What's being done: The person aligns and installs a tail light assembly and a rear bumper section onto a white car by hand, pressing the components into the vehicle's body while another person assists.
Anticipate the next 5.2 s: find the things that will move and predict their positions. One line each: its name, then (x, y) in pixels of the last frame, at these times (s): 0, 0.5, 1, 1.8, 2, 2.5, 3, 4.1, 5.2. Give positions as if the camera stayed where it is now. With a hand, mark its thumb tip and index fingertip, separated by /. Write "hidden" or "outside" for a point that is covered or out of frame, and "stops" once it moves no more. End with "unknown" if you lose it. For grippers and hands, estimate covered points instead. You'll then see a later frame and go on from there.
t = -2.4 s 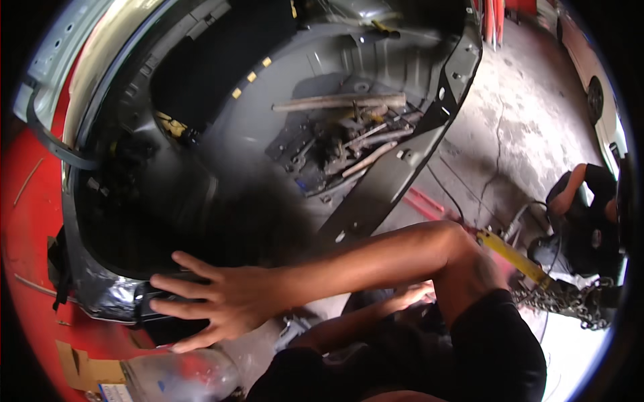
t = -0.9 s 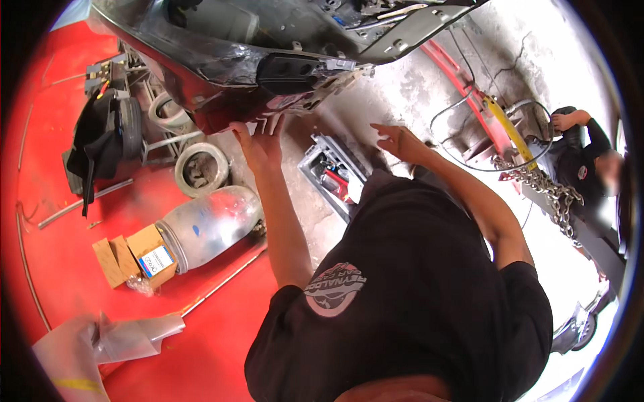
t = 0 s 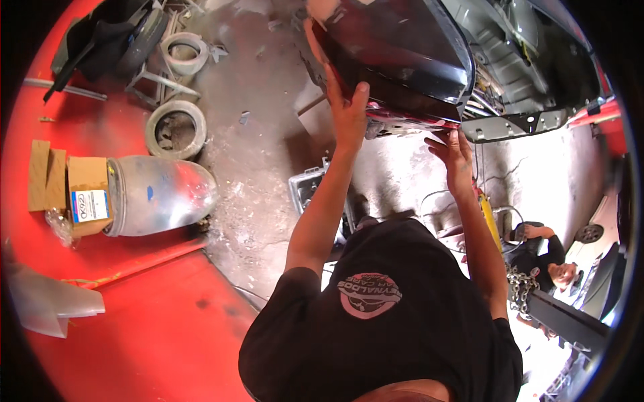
red and black tail light assembly: (387, 100) (398, 97) (427, 108) (405, 98) (397, 92) (445, 121) (447, 121) (436, 105) (422, 105)
left hand: (364, 82)/(330, 61) (354, 72)/(326, 54) (348, 95)/(309, 52) (347, 94)/(307, 50) (342, 88)/(309, 45) (363, 91)/(328, 45) (361, 92)/(329, 48) (355, 94)/(312, 45) (364, 69)/(337, 58)
right hand: (455, 128)/(443, 120) (450, 125)/(443, 115) (434, 135)/(433, 122) (429, 205)/(428, 197) (430, 160)/(449, 142) (422, 129)/(450, 115) (424, 128)/(455, 118) (411, 141)/(448, 121) (478, 101)/(462, 99)

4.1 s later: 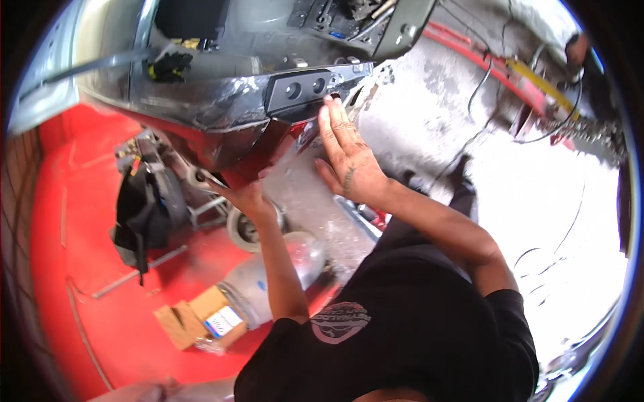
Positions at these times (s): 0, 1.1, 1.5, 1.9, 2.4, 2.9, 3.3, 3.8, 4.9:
red and black tail light assembly: (274, 139) (286, 131) (285, 134) (284, 133) (282, 131) (279, 138) (280, 135) (276, 134) (284, 129)
left hand: (255, 175)/(209, 174) (233, 162)/(225, 164) (232, 163)/(222, 164) (231, 163)/(223, 164) (231, 162)/(222, 163) (230, 164)/(221, 165) (231, 163)/(221, 164) (230, 162)/(220, 164) (222, 164)/(216, 159)
right hand: (322, 160)/(322, 108) (331, 39)/(336, 46) (317, 45)/(326, 56) (309, 37)/(317, 57) (307, 44)/(321, 55) (299, 47)/(319, 61) (300, 42)/(319, 58) (297, 48)/(318, 56) (302, 44)/(317, 52)

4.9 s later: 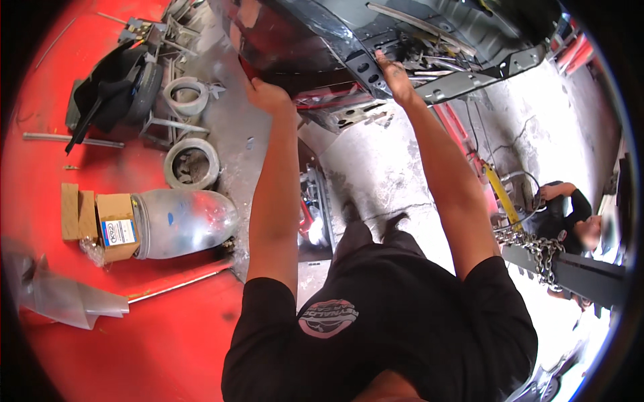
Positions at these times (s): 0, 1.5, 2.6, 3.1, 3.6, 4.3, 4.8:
left hand: (255, 74)/(248, 70) (252, 74)/(248, 69) (251, 75)/(247, 72) (240, 77)/(243, 74) (251, 71)/(256, 68) stops
right hand: (378, 48)/(376, 61) (374, 49)/(371, 62) (373, 49)/(373, 61) (375, 45)/(369, 56) (364, 48)/(358, 55) (366, 44)/(360, 51) (364, 52)/(360, 49)

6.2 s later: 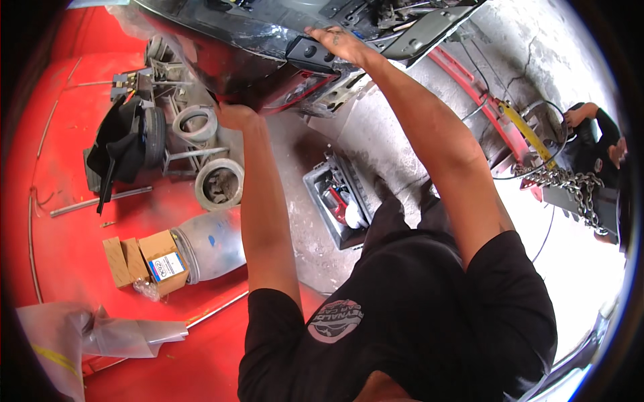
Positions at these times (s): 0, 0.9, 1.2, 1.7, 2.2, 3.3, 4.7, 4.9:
red and black tail light assembly: (282, 83) (286, 82) (286, 80) (288, 82) (287, 82) (287, 80) (262, 93) (309, 77)
left hand: (223, 95)/(226, 90) (226, 97)/(227, 94) (227, 96)/(226, 91) (228, 97)/(227, 93) (226, 97)/(226, 93) (228, 95)/(225, 93) (327, 69)/(331, 46) (336, 33)/(328, 26)
right hand: (310, 26)/(312, 31) (319, 28)/(324, 26) (323, 34)/(319, 30) (319, 32)/(317, 30) (315, 33)/(316, 33) (317, 41)/(333, 34) (328, 44)/(336, 37) (334, 44)/(336, 36)

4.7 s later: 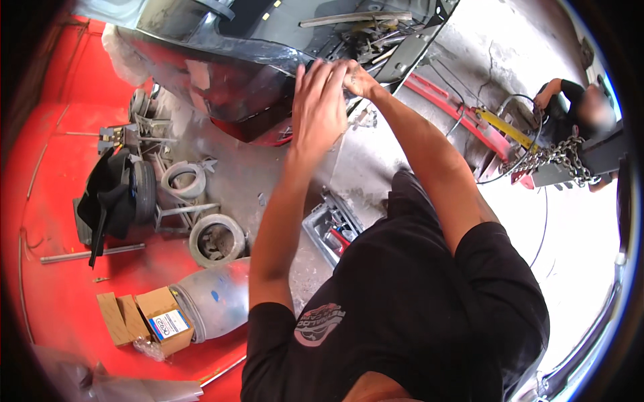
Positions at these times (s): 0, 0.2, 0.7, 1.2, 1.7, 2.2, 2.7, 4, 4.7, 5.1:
red and black tail light assembly: (270, 123) (310, 107) (308, 115) (307, 116) (310, 113) (309, 114) (276, 116) (283, 120) (284, 119) (310, 142)
left hand: (341, 87)/(342, 65) (336, 59)/(326, 54) (331, 70)/(318, 72) (328, 69)/(320, 71) (328, 68)/(320, 69) (329, 70)/(319, 69) (337, 67)/(329, 68) (227, 134)/(226, 133) (220, 122)/(233, 112) (251, 152)/(260, 141)
right hand: (325, 74)/(329, 68) (329, 74)/(328, 67) (323, 82)/(321, 74) (328, 82)/(318, 72) (325, 80)/(319, 71) (323, 81)/(316, 70) (331, 76)/(325, 72) (315, 79)/(324, 69) (338, 86)/(336, 85) (376, 124)/(368, 119)

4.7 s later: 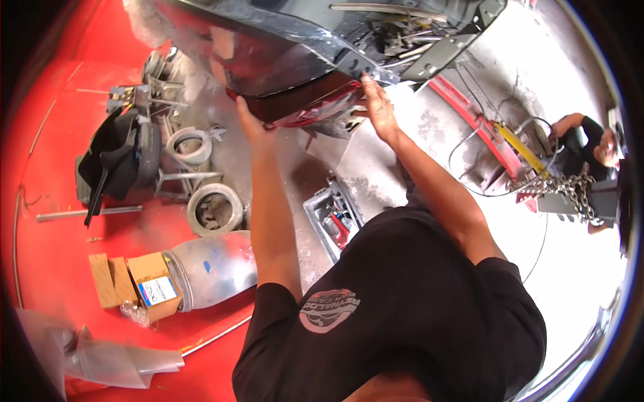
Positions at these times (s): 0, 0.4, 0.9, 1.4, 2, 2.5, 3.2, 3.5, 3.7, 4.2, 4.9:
red and black tail light assembly: (304, 100) (327, 128) (354, 237) (340, 227) stops
left hand: (236, 95)/(251, 86) (265, 130)/(275, 120) (334, 258)/(329, 259) (341, 249)/(345, 248) (349, 242)/(351, 239) (367, 199)/(368, 196) (375, 57)/(368, 61) (370, 62)/(363, 58) (372, 61)/(366, 59) (365, 58)/(361, 57) (364, 57)/(360, 58)
right hand: (366, 76)/(362, 75) (398, 122)/(390, 114) (398, 204)/(395, 196) (445, 200)/(447, 196) (448, 205)/(447, 199) (425, 116)/(422, 110) (365, 77)/(363, 73) (361, 70)/(359, 72) (364, 67)/(364, 68) (356, 69)/(357, 68) (357, 68)/(358, 67)

